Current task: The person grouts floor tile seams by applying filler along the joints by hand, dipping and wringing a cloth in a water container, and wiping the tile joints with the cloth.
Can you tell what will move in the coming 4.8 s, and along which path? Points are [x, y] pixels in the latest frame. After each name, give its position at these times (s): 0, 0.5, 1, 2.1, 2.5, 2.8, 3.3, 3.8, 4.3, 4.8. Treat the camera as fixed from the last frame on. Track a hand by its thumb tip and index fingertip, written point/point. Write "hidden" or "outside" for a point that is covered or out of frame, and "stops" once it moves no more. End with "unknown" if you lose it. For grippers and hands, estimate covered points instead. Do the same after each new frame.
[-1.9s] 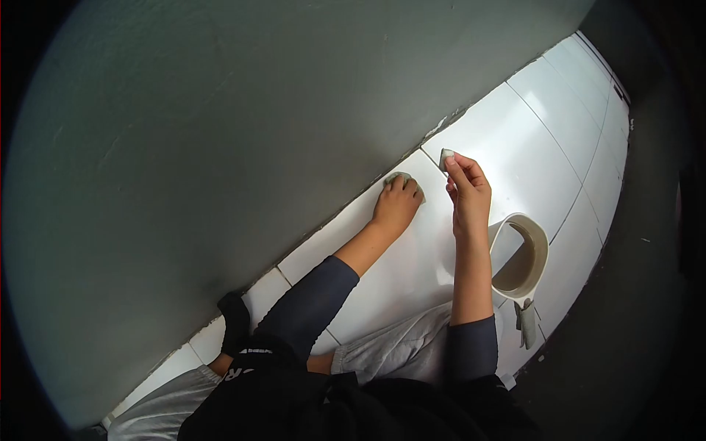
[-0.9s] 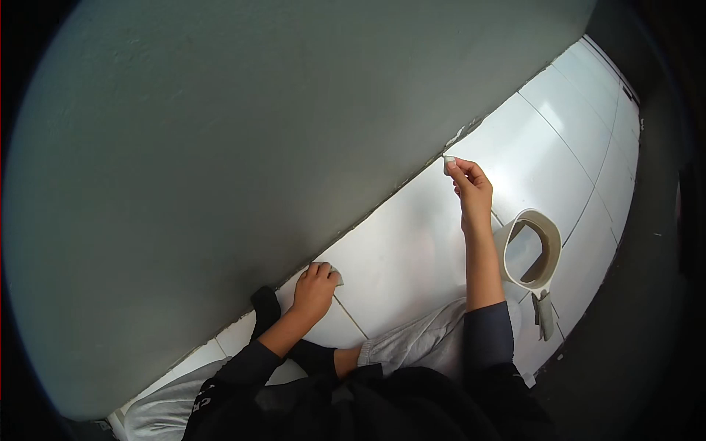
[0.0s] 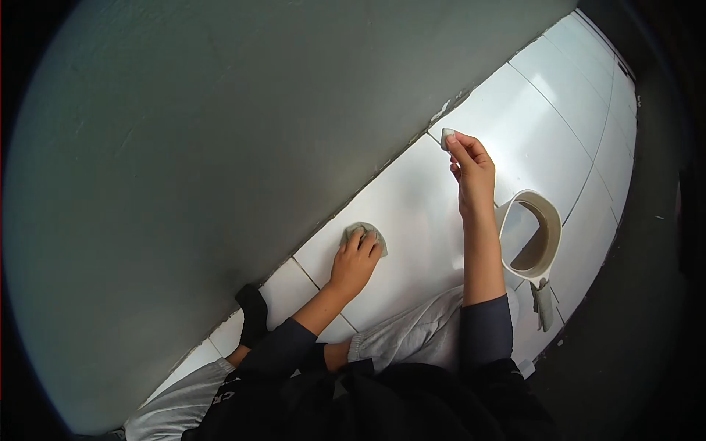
crumpled gray-green cloth: [364, 234] [327, 269] [445, 151] [312, 258] [358, 218] [398, 180] [328, 241] [308, 274] [309, 270] [334, 295]
small pale gray scrubbing piece: [447, 138] [455, 134] [464, 133] [437, 145] [455, 137] [459, 137] [425, 152] [342, 219] [334, 217] [336, 241]
left hand: [371, 254]/[377, 244] [324, 282]/[332, 274] [437, 164]/[438, 161] [313, 267]/[311, 264] [363, 237]/[363, 229] [395, 197]/[398, 189] [333, 252]/[333, 249] [299, 281]/[303, 270] [308, 287]/[310, 277] [326, 308]/[331, 298]
right hand: [450, 136]/[449, 136] [459, 132]/[456, 133] [468, 130]/[465, 130] [440, 142]/[439, 142] [459, 135]/[458, 135] [464, 134]/[461, 134] [425, 152]/[426, 150] [342, 222]/[347, 215] [333, 221]/[337, 215] [333, 243]/[338, 235]

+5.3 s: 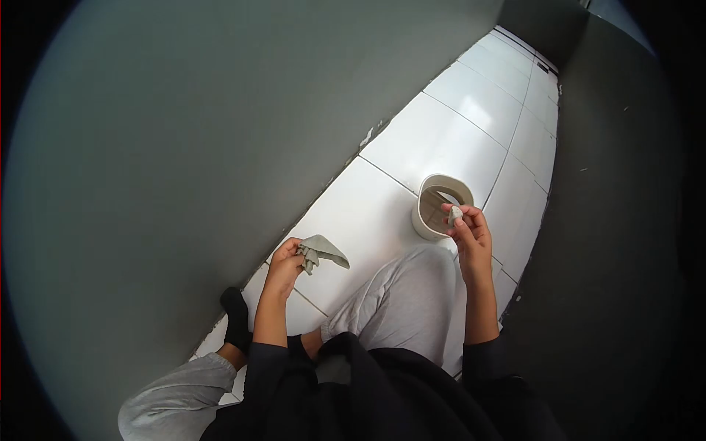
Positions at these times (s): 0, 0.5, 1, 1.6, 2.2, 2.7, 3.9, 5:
crumpled gray-green cloth: [319, 251] [433, 235] [449, 201] [459, 181] [406, 195] [382, 224] [421, 258] [419, 314]
small pale gray scrubbing piece: [455, 215] [461, 275] [463, 310] [464, 309] hidden hidden [448, 286] [457, 275]
cream plastic water dipper: [441, 206] [441, 206] [441, 206] [441, 206] [441, 206] [445, 206] [426, 206] [426, 206]
folded gray-green cloth: [479, 257] [479, 257] [479, 257] [479, 257] [479, 257] [469, 246] hidden [399, 265]
left hand: [305, 258]/[309, 245] [411, 237]/[421, 221] [430, 201]/[440, 185] [445, 180]/[451, 169] [387, 202]/[393, 179] [360, 231]/[368, 205] [404, 261]/[413, 244] [415, 305]/[422, 306]
right hand: [458, 219]/[457, 209] [478, 302]/[483, 294] [444, 313]/[454, 306] [445, 313]/[456, 305] [461, 301]/[482, 294] [461, 251]/[474, 254] [422, 281]/[437, 269] [459, 278]/[463, 272]

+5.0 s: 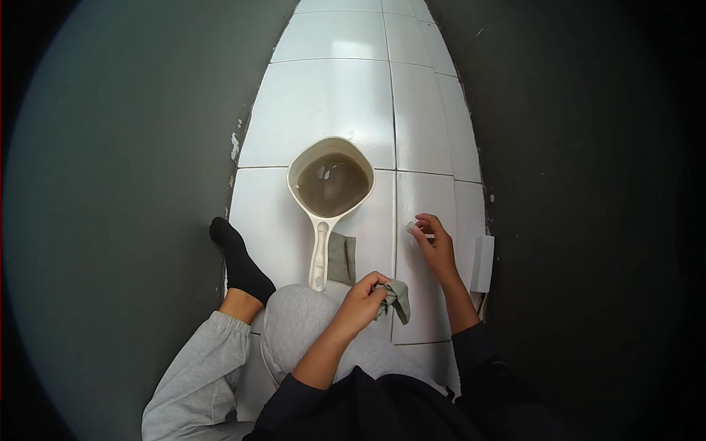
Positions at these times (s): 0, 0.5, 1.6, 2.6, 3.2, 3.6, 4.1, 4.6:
crumpled gray-green cloth: [394, 299] [395, 298] [367, 298] [313, 286] [396, 285] [402, 291] stops
small pale gray scrubbing piece: [411, 227] [395, 198] hidden [330, 195] [336, 190] [403, 212] hidden hidden
folded gray-green cloth: [342, 259] [342, 259] [367, 251] [327, 249] stops
left hand: [383, 293]/[392, 288] [385, 287]/[392, 285] [347, 291]/[361, 263] [292, 277]/[311, 251] [380, 278]/[394, 267] [390, 279]/[402, 273] stops
right hand: [415, 229]/[416, 219] [396, 208]/[395, 196] [333, 195]/[325, 194] [336, 197]/[324, 191] [342, 194]/[330, 185] [399, 218]/[402, 205] [403, 191]/[400, 185] [403, 187]/[398, 181]

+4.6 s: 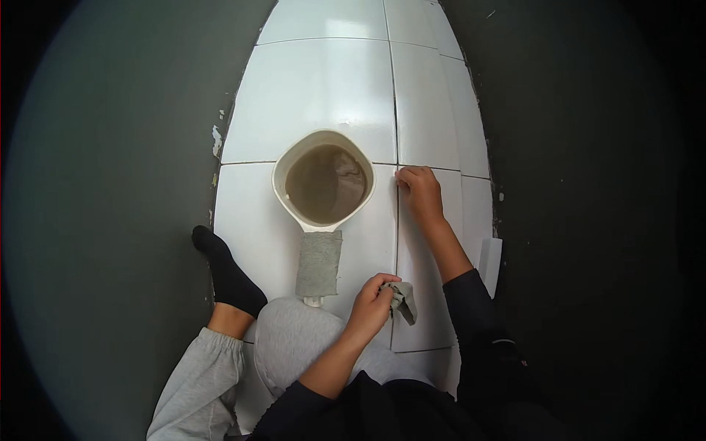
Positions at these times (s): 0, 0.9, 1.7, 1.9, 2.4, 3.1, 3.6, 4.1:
crumpled gray-green cloth: [403, 300] [404, 300] [402, 296] [407, 298] [404, 299] [377, 283] stops
left hand: [388, 291]/[400, 281] [390, 289]/[402, 279] [388, 287]/[400, 278] [393, 289]/[405, 280] [391, 288]/[403, 281] [353, 274]/[361, 267] stops
right hand: [405, 186]/[399, 179] [403, 187]/[396, 180] [404, 219]/[396, 212] [404, 199]/[395, 192] [405, 210]/[397, 204] [404, 208]/[397, 201] [404, 223]/[397, 215] [403, 238]/[396, 229]

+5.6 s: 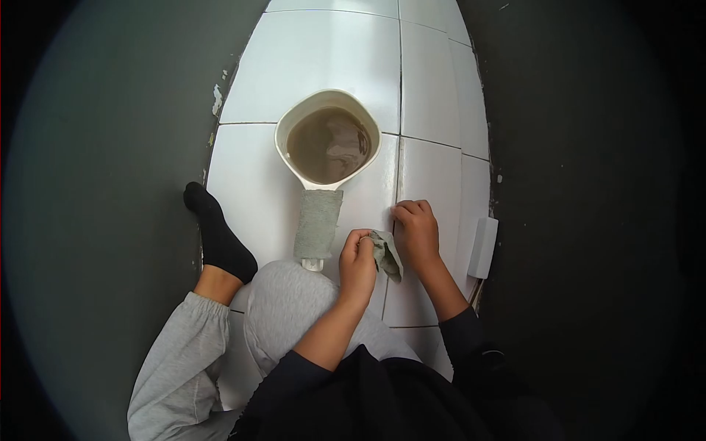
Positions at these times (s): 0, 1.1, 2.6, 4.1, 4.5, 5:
crumpled gray-green cloth: [385, 254] [382, 254] [381, 263] [370, 258] stops
left hand: [366, 237]/[375, 233] [365, 238]/[374, 234] [360, 239]/[373, 238] [345, 239]/[357, 236] stops
right hand: [402, 219]/[396, 212] [403, 201]/[397, 193] [403, 228]/[393, 221] [395, 255]/[396, 250] [394, 274]/[394, 267] [407, 233]/[409, 227]

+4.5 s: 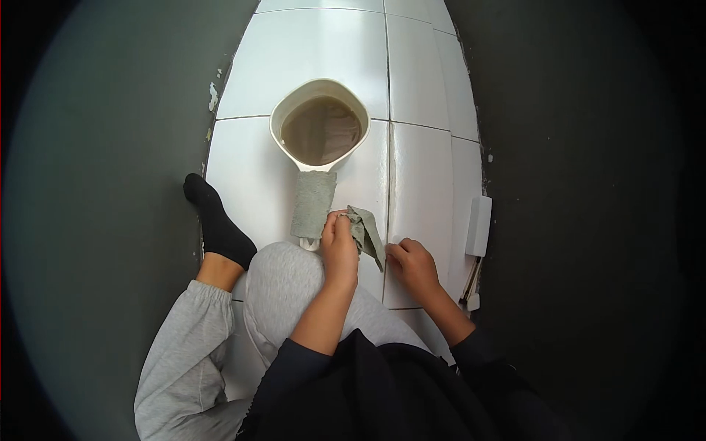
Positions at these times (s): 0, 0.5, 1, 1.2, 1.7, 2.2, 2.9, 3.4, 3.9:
small pale gray scrubbing piece: hidden [404, 209] [397, 207] [392, 221] hidden hidden hidden hidden hidden
left hand: [342, 216]/[353, 212] [345, 216]/[357, 217] [345, 216]/[357, 217] [345, 216]/[357, 216] [342, 216]/[355, 216] [342, 218]/[354, 216] [347, 216]/[359, 215] [357, 219]/[356, 213] [358, 219]/[358, 213]
right hand: [391, 253]/[390, 247] [401, 212]/[403, 206] [398, 209]/[399, 201] [397, 229]/[395, 221] [396, 228]/[392, 221] [395, 207]/[392, 200] [393, 258]/[389, 249] [392, 259]/[388, 250] [391, 265]/[387, 258]

